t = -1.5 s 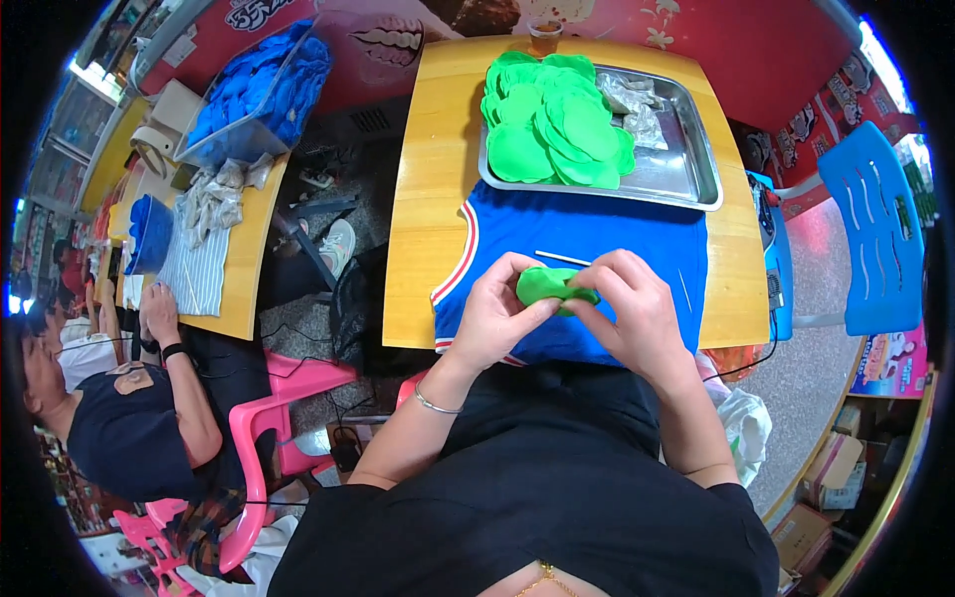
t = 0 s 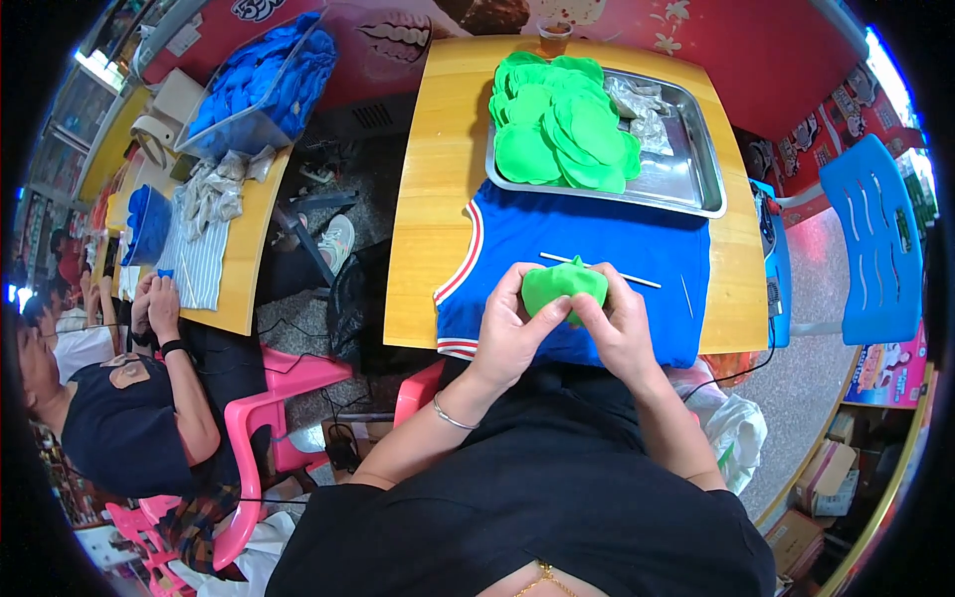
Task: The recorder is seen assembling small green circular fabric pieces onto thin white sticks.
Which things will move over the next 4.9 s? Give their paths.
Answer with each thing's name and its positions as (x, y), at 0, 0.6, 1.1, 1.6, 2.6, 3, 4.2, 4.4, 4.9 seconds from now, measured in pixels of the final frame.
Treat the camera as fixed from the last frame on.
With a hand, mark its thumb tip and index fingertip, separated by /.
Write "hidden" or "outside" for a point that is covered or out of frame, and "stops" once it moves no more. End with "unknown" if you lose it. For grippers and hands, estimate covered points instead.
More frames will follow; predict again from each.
green fabric piece: (561, 287) (612, 293) (586, 265) (579, 257) (562, 272) (544, 275) (560, 285) (571, 283) (544, 271)
left hand: (571, 297)/(555, 275) (496, 274)/(583, 250) (487, 255)/(580, 249) (524, 261)/(574, 251) (546, 263)/(551, 243) (525, 257)/(547, 235) (538, 283)/(552, 255) (543, 271)/(580, 235) (526, 250)/(551, 229)
right hand: (573, 296)/(584, 282) (624, 245)/(623, 265) (602, 226)/(611, 215) (589, 226)/(592, 208) (592, 281)/(604, 267) (571, 305)/(569, 280) (546, 328)/(554, 288) (561, 333)/(558, 294) (540, 316)/(555, 284)

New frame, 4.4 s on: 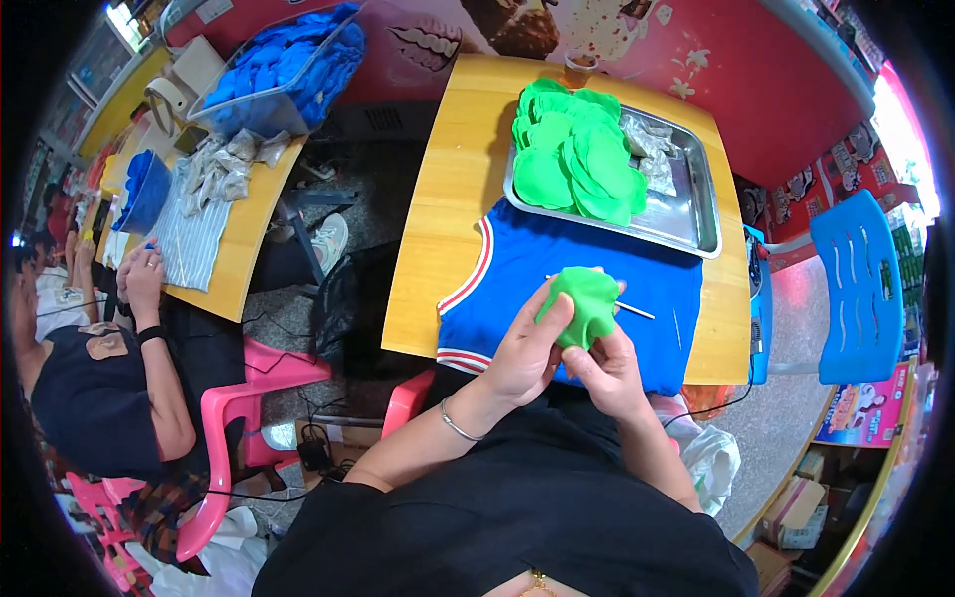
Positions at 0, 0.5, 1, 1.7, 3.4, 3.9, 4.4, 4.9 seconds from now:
green fabric piece: (582, 304) (553, 291) (533, 291) (555, 288) (564, 330) (566, 324) (563, 308) (623, 343)
left hand: (561, 290)/(594, 260) (543, 269)/(564, 252) (514, 260)/(542, 249) (551, 269)/(567, 249) (566, 292)/(576, 287) (561, 292)/(573, 296) (547, 282)/(565, 290) (507, 264)/(592, 263)
right hand: (567, 350)/(566, 313) (544, 334)/(561, 304) (523, 336)/(538, 308) (540, 334)/(546, 327) (584, 313)/(591, 302) (584, 315)/(601, 310) (567, 304)/(586, 298) (625, 291)/(628, 301)

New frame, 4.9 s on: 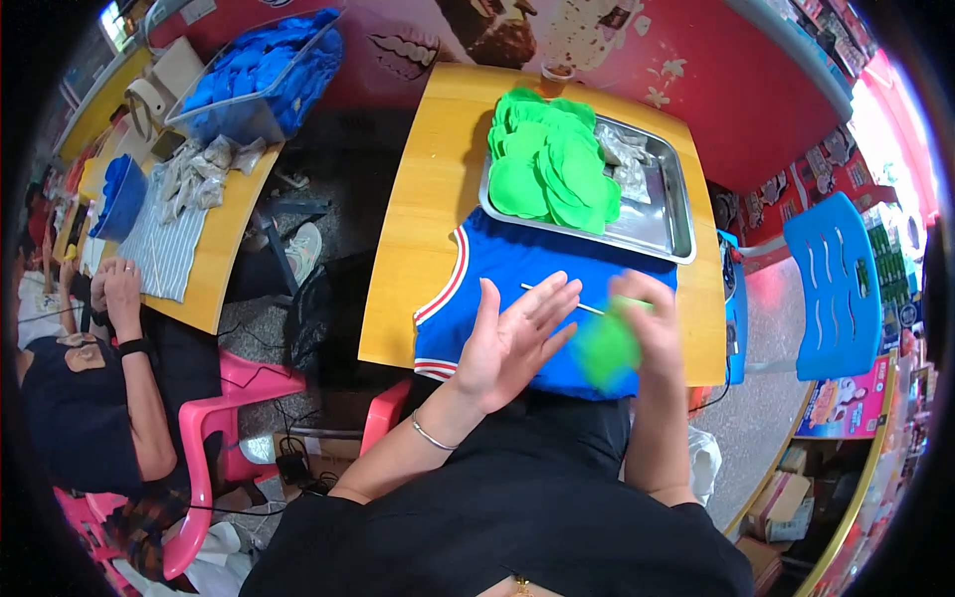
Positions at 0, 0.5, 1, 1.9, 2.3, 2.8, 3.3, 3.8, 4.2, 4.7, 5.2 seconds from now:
green fabric piece: (607, 345) (561, 301) (575, 310) (558, 314) (553, 328) (558, 326) (696, 377) (579, 317) (572, 318) (675, 368) (675, 498)
left hand: (492, 267)/(575, 266) (506, 276)/(590, 273) (497, 271)/(576, 268) (558, 312)/(578, 291) (558, 307)/(567, 307) (553, 300)/(555, 308) (525, 271)/(575, 289) (585, 331)/(586, 305) (581, 325)/(583, 307) (596, 403)/(606, 397) (607, 435)/(605, 438)
right hand: (609, 294)/(611, 304) (548, 327)/(581, 281) (598, 313)/(598, 295) (582, 325)/(597, 310) (575, 326)/(594, 325) (556, 327)/(588, 322) (668, 321)/(645, 353) (602, 283)/(604, 306) (591, 299)/(588, 312) (691, 361)/(670, 364) (690, 491)/(679, 502)

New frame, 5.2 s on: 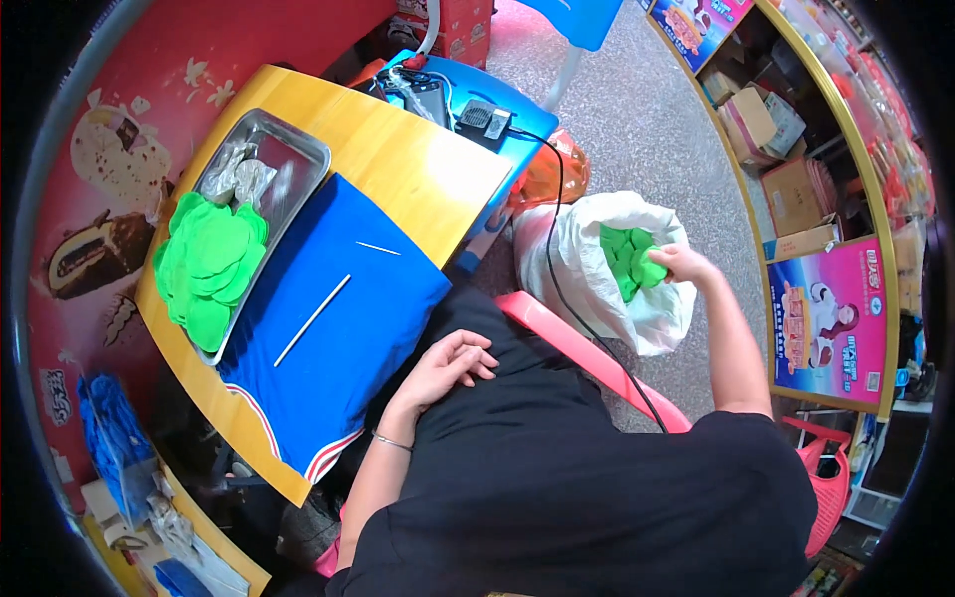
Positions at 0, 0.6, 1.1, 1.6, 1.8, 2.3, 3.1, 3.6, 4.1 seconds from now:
green fabric piece: hidden hidden hidden hidden hidden (220, 253) (227, 243) (233, 360) (260, 409)
left hand: (483, 347)/(492, 344) (468, 331)/(478, 341) (479, 328)/(489, 336) outside unknown
right hand: (651, 247)/(658, 264) (639, 244)/(648, 255) (620, 246)/(623, 244) (671, 155)/(675, 168) (599, 114)/(609, 126) (249, 222)/(231, 208) (246, 238)/(241, 221) (258, 346)/(248, 323) (275, 370)/(244, 315)

